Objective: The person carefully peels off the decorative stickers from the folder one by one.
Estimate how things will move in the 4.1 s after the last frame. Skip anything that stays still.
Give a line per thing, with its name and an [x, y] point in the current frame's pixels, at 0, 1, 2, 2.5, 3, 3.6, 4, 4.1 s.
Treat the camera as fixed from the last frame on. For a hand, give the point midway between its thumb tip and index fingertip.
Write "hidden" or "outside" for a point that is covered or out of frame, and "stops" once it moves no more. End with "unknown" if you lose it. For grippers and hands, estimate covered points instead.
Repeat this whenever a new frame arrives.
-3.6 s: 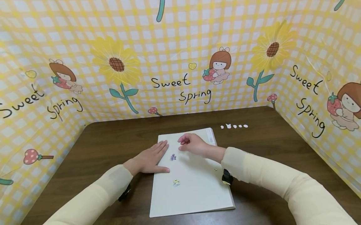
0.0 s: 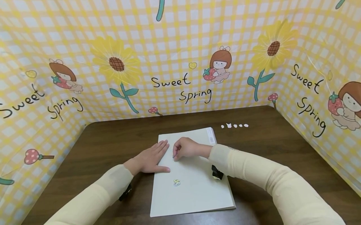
purple cartoon sticker: [175, 157] [181, 151] [203, 132] [223, 125] [242, 122] [252, 123] stops
right hand: [169, 157] [175, 149] [198, 132] [218, 125] [235, 121] [244, 122] stops

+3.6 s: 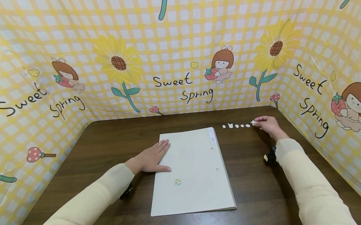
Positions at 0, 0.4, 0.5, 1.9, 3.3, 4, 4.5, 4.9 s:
right hand: [246, 122] [247, 123] [247, 123] [247, 125] [244, 121] [216, 128] [198, 140] [184, 152]

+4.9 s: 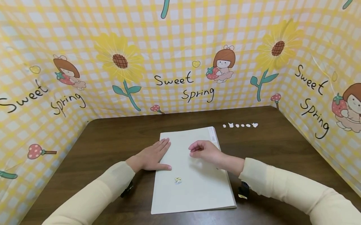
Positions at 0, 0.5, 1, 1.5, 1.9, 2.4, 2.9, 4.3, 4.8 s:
right hand: [184, 151] [173, 168] [171, 175] [171, 178] [171, 179] [172, 180] [172, 182] [173, 182] [174, 176]

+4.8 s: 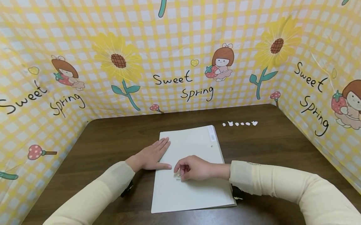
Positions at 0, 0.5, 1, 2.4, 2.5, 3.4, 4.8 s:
yellow and blue cartoon sticker: [178, 175] [184, 170] [194, 156] [232, 124] [236, 123] [261, 119] [261, 122]
right hand: [173, 175] [179, 168] [188, 154] [227, 125] [231, 123] [254, 119] [255, 122]

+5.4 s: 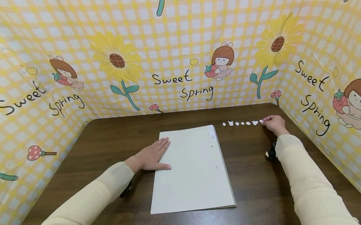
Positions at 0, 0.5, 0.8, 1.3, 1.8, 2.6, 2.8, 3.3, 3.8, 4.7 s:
right hand: [255, 122] [255, 122] [255, 121] [250, 121] [239, 124] [223, 135] [220, 138] [215, 143] [215, 145] [212, 145]

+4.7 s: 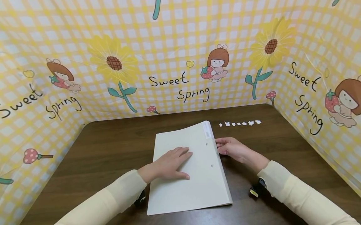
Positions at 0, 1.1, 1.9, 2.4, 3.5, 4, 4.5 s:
cream plastic folder: [187, 165] [184, 162] [179, 159] [184, 155] [186, 150] [185, 150] [183, 154]
left hand: [185, 163] [186, 153] [184, 141] [183, 133] [169, 115] [161, 121] [153, 129]
right hand: [209, 145] [204, 135] [192, 131] [189, 123] [175, 120] [171, 130] [179, 137]

